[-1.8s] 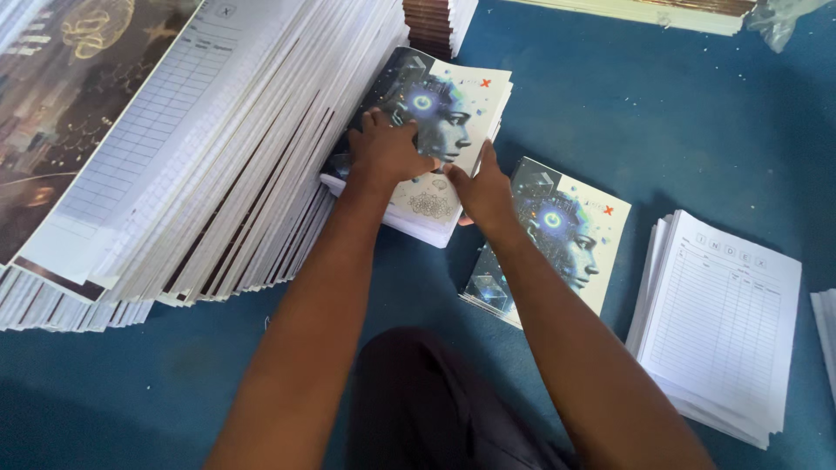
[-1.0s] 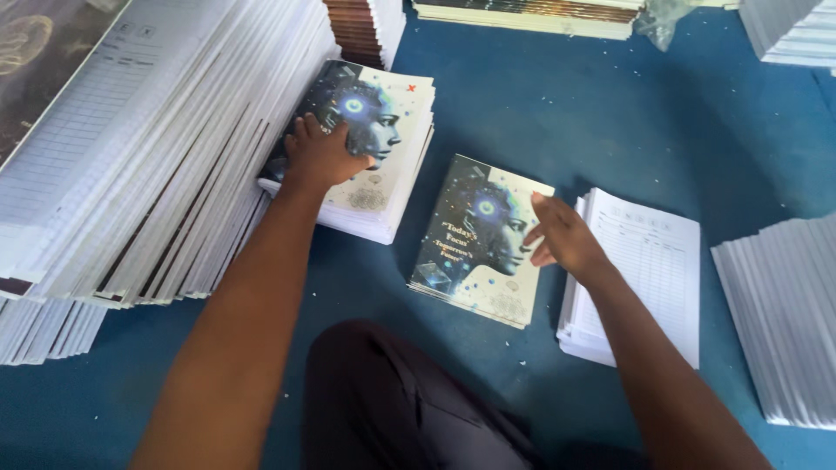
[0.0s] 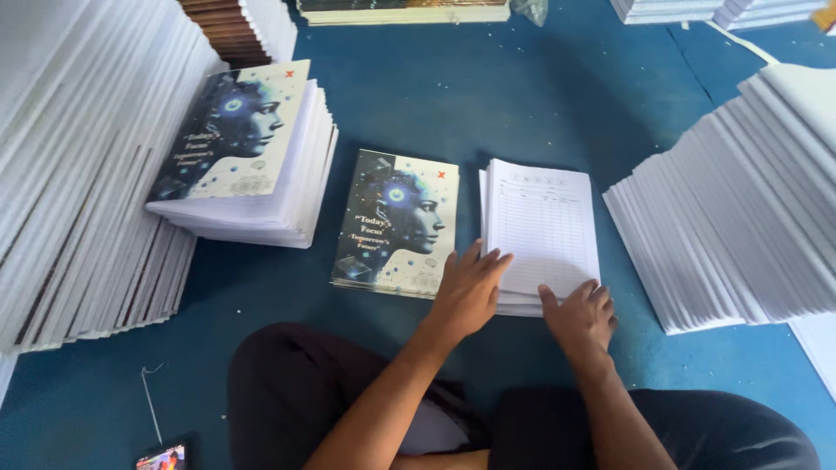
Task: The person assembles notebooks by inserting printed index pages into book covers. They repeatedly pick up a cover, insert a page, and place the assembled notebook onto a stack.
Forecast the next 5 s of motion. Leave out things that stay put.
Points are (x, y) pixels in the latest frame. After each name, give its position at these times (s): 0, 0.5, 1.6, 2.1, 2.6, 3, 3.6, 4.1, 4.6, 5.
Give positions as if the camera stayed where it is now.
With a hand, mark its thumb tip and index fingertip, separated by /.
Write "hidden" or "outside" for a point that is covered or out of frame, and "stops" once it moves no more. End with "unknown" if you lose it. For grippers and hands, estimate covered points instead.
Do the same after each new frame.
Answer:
folded white index sheet: (543, 232) (553, 233) (515, 227) (515, 233) (525, 235) (549, 245) (617, 252) stops
bundle of ruled pages: (810, 102) (810, 102) (810, 102) (810, 102) (810, 102) (810, 102) outside outside outside outside
left hand: (494, 282)/(508, 253) (502, 301)/(510, 272) (445, 252)/(440, 237) (434, 257)/(408, 217) (418, 245)/(402, 210) (453, 252)/(457, 216) (542, 257)/(547, 219) (632, 259)/(634, 231) (771, 165)/(766, 179) (769, 208)/(737, 179)
right hand: (542, 289)/(599, 282) (548, 285)/(573, 270) (531, 288)/(547, 259) (532, 294)/(549, 265) (586, 261)/(606, 238) (822, 202)/outside outside outside (813, 213)/outside (787, 236)/(798, 221)

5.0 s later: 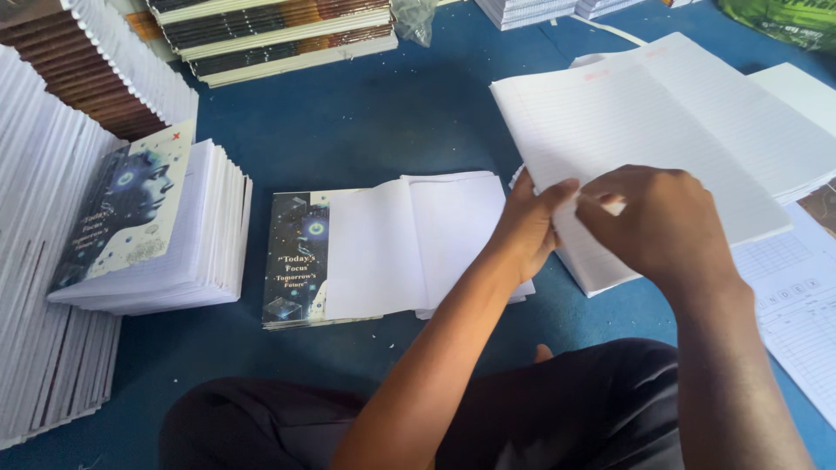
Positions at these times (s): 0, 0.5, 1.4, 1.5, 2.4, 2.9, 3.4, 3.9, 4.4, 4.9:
folded white index sheet: (417, 248) (417, 248) (376, 247) (375, 243) (378, 242) (372, 235) (445, 228) (444, 221) (438, 221) (432, 222)
bundle of ruled pages: (627, 163) (510, 185) (475, 218) (468, 214) (464, 233) (464, 232) (503, 203) hidden hidden hidden
left hand: (573, 182)/(560, 161) (462, 208)/(460, 178) (355, 308)/(361, 311) (354, 310)/(359, 316) (371, 302)/(370, 297) (390, 280)/(392, 276) (405, 257)/(411, 256) (411, 245)/(397, 228) (395, 231)/(398, 218) (388, 222)/(397, 215)
right hand: (582, 203)/(591, 189) (545, 196)/(586, 173) (502, 228)/(512, 214) (496, 228)/(505, 214) (489, 240)/(500, 227) (491, 241)/(503, 227) (492, 239)/(497, 228) (487, 238)/(488, 228) (480, 237)/(480, 229) (474, 242)/(482, 225)

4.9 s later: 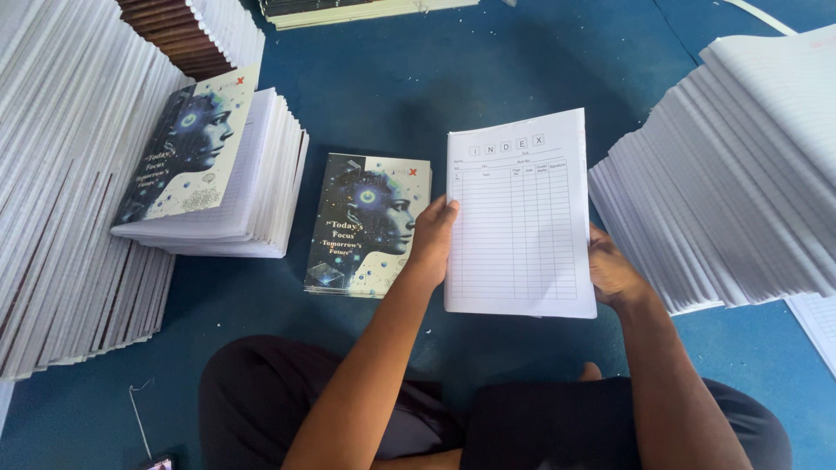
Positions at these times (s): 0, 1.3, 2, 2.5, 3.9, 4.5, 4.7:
printed notebook cover with blue face: (368, 223) (368, 223) (368, 223) (368, 223) (353, 243) (323, 221) (302, 215)
folded white index sheet: (520, 217) (515, 216) (514, 209) (501, 223) (516, 243) (497, 225) (460, 217)
left hand: (456, 202)/(466, 195) (467, 202)/(473, 203) (475, 189)/(488, 190) (462, 210)/(465, 206) (385, 295)/(381, 279) (353, 245)/(340, 257) (353, 246)/(342, 253)
right hand: (552, 238)/(559, 219) (541, 237)/(545, 226) (585, 208)/(540, 208) (536, 240)/(537, 228) (540, 258)/(550, 238) (518, 240)/(530, 222) (478, 230)/(487, 211)

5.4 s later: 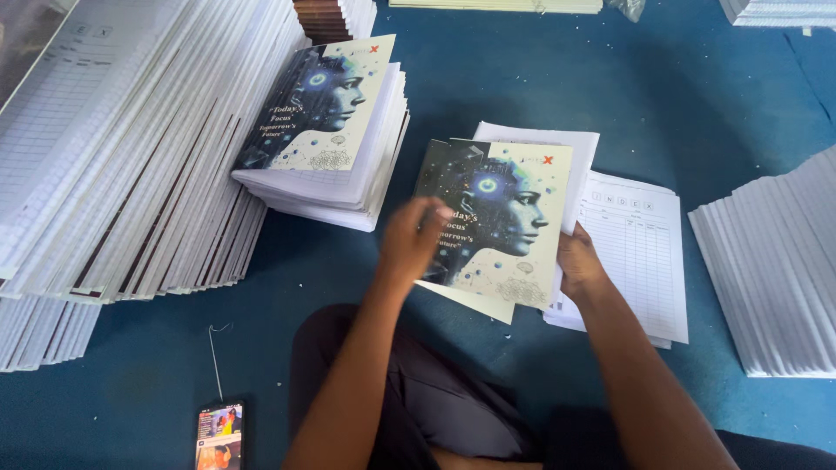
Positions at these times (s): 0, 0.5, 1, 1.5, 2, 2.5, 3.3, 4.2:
printed notebook cover with blue face: (494, 222) (488, 225) (491, 223) (490, 224) (493, 223) (491, 222) (475, 157) (312, 98)
folded white index sheet: (549, 140) (503, 116) (454, 124) hidden hidden hidden hidden hidden
left hand: (448, 217)/(442, 206) (432, 211)/(419, 184) (432, 212)/(425, 185) (430, 210)/(420, 182) (436, 211)/(448, 212) (433, 211)/(443, 212) (393, 190)/(413, 189) (398, 193)/(418, 197)
right hand: (541, 223)/(539, 208) (536, 223)/(534, 216) (541, 235)/(537, 221) (536, 242)/(530, 231) (538, 240)/(532, 227) (546, 232)/(535, 225) (528, 168)/(516, 157) (344, 99)/(346, 93)

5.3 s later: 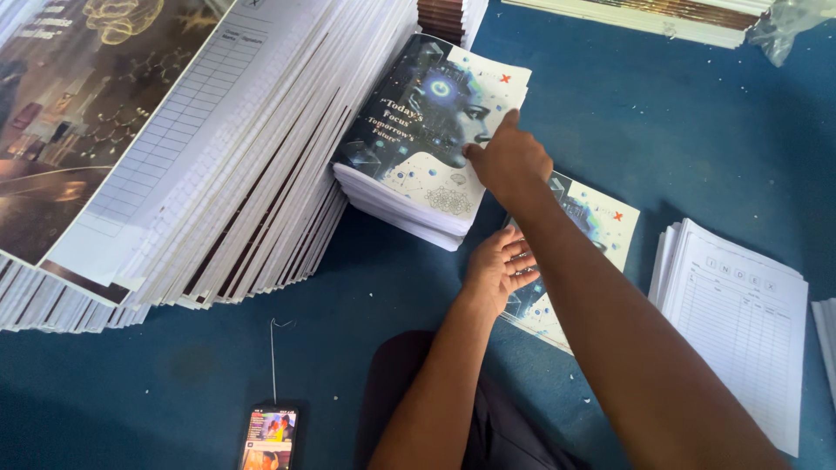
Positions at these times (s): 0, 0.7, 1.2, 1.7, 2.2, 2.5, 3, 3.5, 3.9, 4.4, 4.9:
printed notebook cover with blue face: (434, 128) (440, 112) stops
folded white index sheet: (739, 333) (739, 333) (739, 333) (739, 333) (744, 343) (763, 348) (772, 352) (743, 344) (775, 364) outside outside
left hand: (510, 230)/(526, 235) (519, 239)/(524, 235) (555, 257)/(556, 255) (654, 377)/(691, 347) (659, 401)/(695, 370) (674, 396)/(692, 365) (657, 325)/(648, 314) (602, 302)/(591, 303) (590, 309)/(571, 287) (631, 319)/(624, 291) (739, 358)/(740, 331)
right hand: (464, 151)/(514, 122) (530, 147)/(549, 129) (655, 272)/(665, 258) (712, 393)/(775, 391) (708, 402)/(784, 429) (715, 394)/(762, 376) (694, 394)/(706, 357) (684, 383)/(713, 361) (694, 385)/(724, 366) outside outside

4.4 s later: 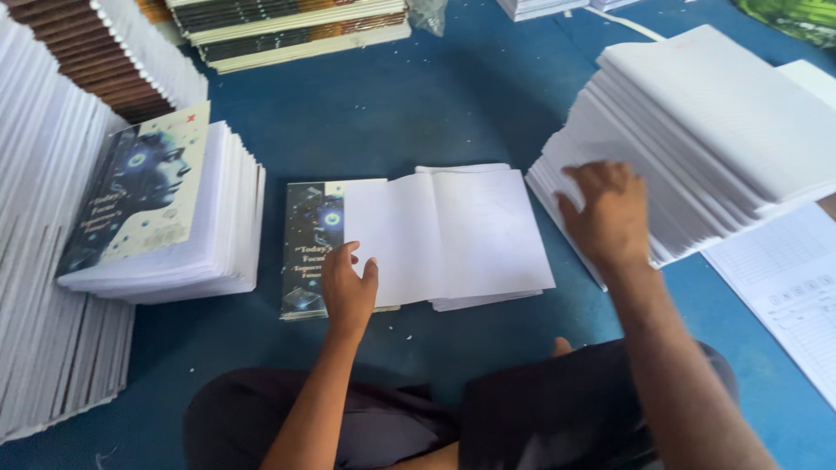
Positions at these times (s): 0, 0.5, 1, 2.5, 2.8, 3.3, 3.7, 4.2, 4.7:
folded white index sheet: (440, 236) (440, 236) (440, 236) (440, 236) (440, 236) (391, 232) (395, 236) (386, 230) (399, 205)
bundle of ruled pages: (731, 115) (742, 108) (737, 107) (559, 144) (513, 165) (492, 202) (490, 216) (483, 216) (476, 222)
left hand: (372, 262)/(356, 245) (433, 246)/(424, 228) (530, 220)/(533, 211) (492, 174)/(504, 159) (452, 191)/(461, 175) (386, 237)/(366, 229) (366, 284)/(324, 265) (358, 255)/(343, 231) (377, 231)/(404, 229)
right hand: (558, 197)/(567, 172) (696, 157)/(731, 135) (700, 153)/(721, 128) (629, 154)/(652, 165) (562, 174)/(551, 182) (518, 220)/(527, 202) (516, 230)/(527, 216) (511, 231)/(523, 216) (499, 233)/(513, 219)

